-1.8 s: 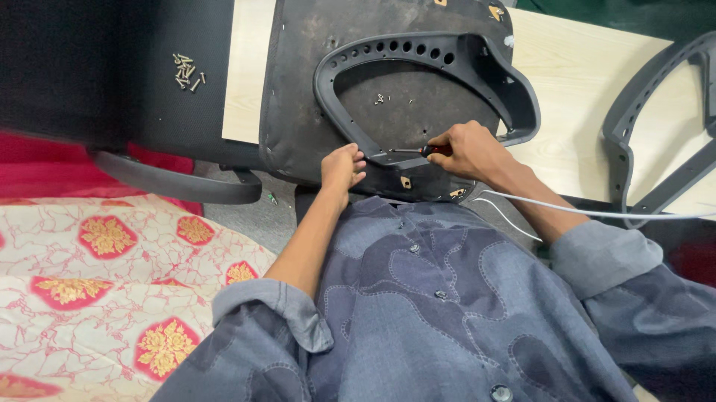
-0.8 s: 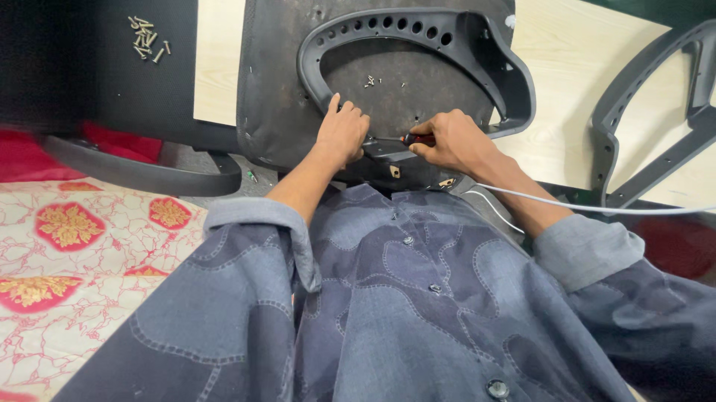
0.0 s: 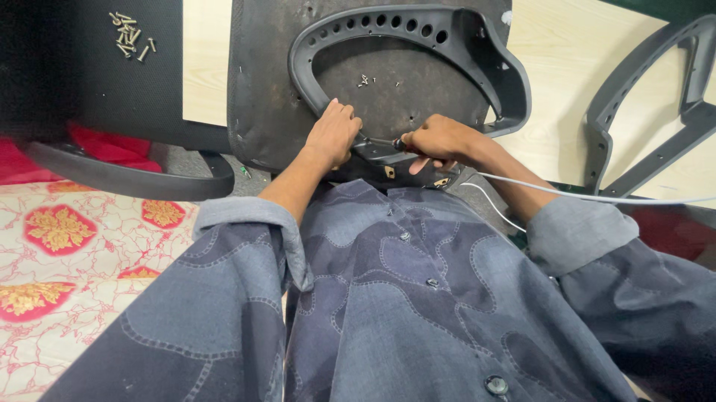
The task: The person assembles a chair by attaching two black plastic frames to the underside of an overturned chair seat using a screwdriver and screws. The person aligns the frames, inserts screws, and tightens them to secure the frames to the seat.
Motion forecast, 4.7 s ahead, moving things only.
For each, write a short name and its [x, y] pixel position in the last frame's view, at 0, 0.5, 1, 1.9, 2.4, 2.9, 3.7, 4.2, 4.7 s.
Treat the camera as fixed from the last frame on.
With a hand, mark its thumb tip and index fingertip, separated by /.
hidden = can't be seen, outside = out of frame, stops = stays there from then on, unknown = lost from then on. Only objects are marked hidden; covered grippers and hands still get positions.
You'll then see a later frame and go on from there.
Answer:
screwdriver with dark red handle: [403, 144] [399, 139] [401, 139] [410, 131] [405, 123] [399, 130] [388, 138] [382, 144] [384, 145]
left hand: [345, 147]/[357, 129] [330, 167]/[344, 119] [341, 161]/[341, 117] [361, 154]/[345, 118] [364, 152]/[347, 116] [378, 164]/[346, 118] [376, 164]/[345, 119] [377, 162]/[346, 118] [350, 152]/[349, 125]
right hand: [402, 140]/[414, 160] [404, 144]/[405, 133] [400, 136]/[409, 147] [408, 120]/[407, 135] [426, 127]/[404, 116] [391, 128]/[400, 139] [401, 151]/[386, 130] [385, 146]/[400, 149] [394, 158]/[389, 138]

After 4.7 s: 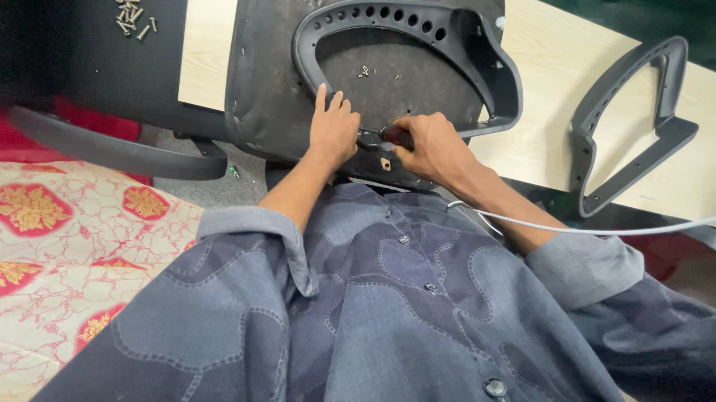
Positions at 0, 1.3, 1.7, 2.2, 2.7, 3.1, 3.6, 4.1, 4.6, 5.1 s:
black plastic armrest frame: [407, 74] [398, 83] [401, 83] [400, 84] [403, 86] [404, 86] [408, 86] [406, 89] stops
screwdriver with dark red handle: [389, 135] [395, 145] [396, 143] [398, 151] [394, 149] [391, 155] [408, 152] [403, 164] [401, 164] [392, 158]
left hand: [350, 144]/[351, 117] [348, 145]/[358, 142] [349, 141]/[357, 140] [348, 144]/[357, 144] [350, 145]/[360, 143] [352, 149]/[361, 145] [364, 151]/[373, 149] stops
right hand: [398, 148]/[394, 129] [398, 154]/[401, 137] [399, 154]/[401, 141] [395, 164]/[397, 145] [390, 152]/[395, 146] [396, 142]/[402, 177] [414, 163]/[413, 149] [417, 161]/[410, 181] [412, 160]/[391, 170] [395, 164]/[394, 181]

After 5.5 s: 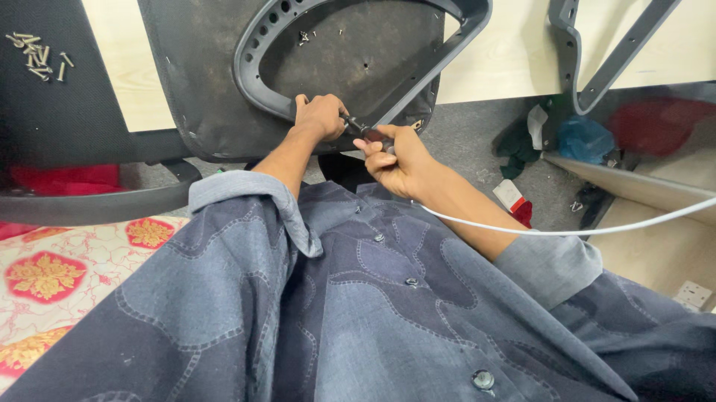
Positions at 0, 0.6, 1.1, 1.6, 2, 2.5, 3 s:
black plastic armrest frame: [358, 44] [357, 43] [356, 42] [340, 35] [342, 36] stops
screwdriver with dark red handle: [369, 133] [365, 134] [372, 131] [339, 128] [331, 123] [342, 130] [337, 134]
left hand: [339, 124]/[346, 123] [339, 124]/[347, 121] [335, 125]/[345, 123] [306, 118]/[316, 103] [323, 123]/[333, 127] [336, 117]/[349, 122] [336, 112]/[343, 125]
right hand: [376, 126]/[362, 140] [364, 144]/[376, 147] [384, 124]/[367, 137] [337, 146]/[346, 132] [329, 133]/[347, 133] [338, 138]/[355, 138] [332, 139]/[359, 148]

